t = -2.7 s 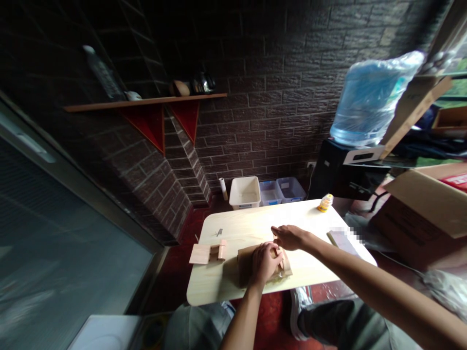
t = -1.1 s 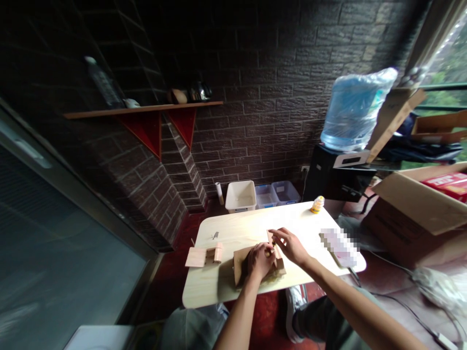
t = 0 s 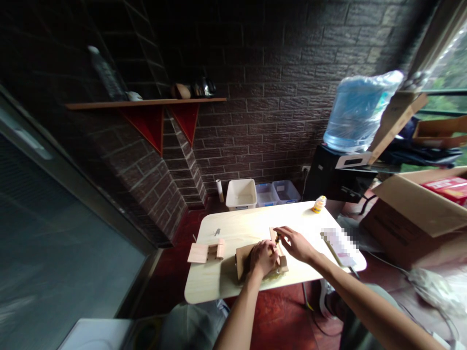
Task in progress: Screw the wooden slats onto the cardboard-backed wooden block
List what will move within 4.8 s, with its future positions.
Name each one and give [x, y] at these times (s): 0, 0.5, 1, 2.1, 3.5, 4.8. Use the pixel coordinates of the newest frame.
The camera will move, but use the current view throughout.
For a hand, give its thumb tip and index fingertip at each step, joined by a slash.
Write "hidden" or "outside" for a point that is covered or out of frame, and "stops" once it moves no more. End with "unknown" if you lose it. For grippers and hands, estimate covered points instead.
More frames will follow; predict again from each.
small yellow and black screwdriver: [278, 238] [282, 237] [277, 227] [279, 221] stops
right hand: [284, 240]/[273, 230] [283, 238]/[273, 229] [280, 229]/[273, 227] [283, 223]/[276, 222] stops

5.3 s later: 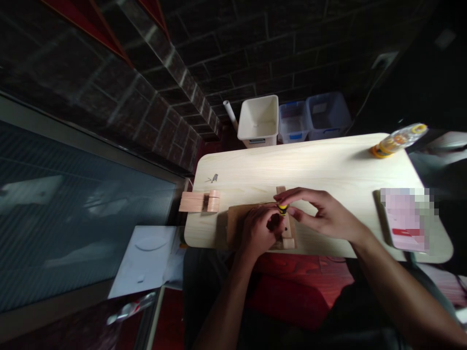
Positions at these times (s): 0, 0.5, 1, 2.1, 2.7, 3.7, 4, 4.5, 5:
small yellow and black screwdriver: [282, 209] [283, 209] [282, 209] [281, 208] [283, 208] [281, 207] [281, 205] [278, 219] [273, 238]
left hand: [282, 220]/[282, 216] [281, 221]/[283, 216] [280, 221]/[282, 217] [282, 220]/[282, 217] [281, 221]/[282, 214] [283, 221]/[283, 214] [282, 221]/[282, 214] [281, 226]/[281, 220] [276, 239]/[277, 235]
right hand: [292, 214]/[280, 207] [292, 216]/[282, 208] [292, 216]/[282, 210] [290, 214]/[281, 209] [291, 212]/[282, 208] [290, 212]/[282, 211] [290, 212]/[282, 209] [284, 226]/[267, 219] [271, 239]/[271, 233]

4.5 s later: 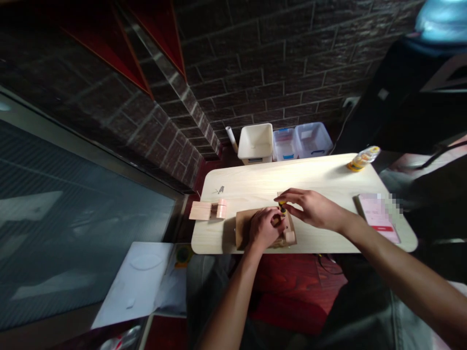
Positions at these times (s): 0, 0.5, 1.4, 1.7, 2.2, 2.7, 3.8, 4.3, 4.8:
small yellow and black screwdriver: [282, 205] [279, 219] [283, 216] [289, 220] [283, 215] [281, 215] [281, 216] [282, 218] [282, 214]
left hand: [283, 221]/[283, 216] [280, 229]/[281, 226] [280, 227]/[282, 226] [283, 226]/[284, 224] [281, 225]/[281, 222] [281, 226]/[280, 222] stops
right hand: [287, 209]/[275, 206] [278, 219]/[278, 218] [279, 213]/[285, 210] [286, 210]/[289, 207] [280, 212]/[285, 211] [282, 214]/[283, 208] stops

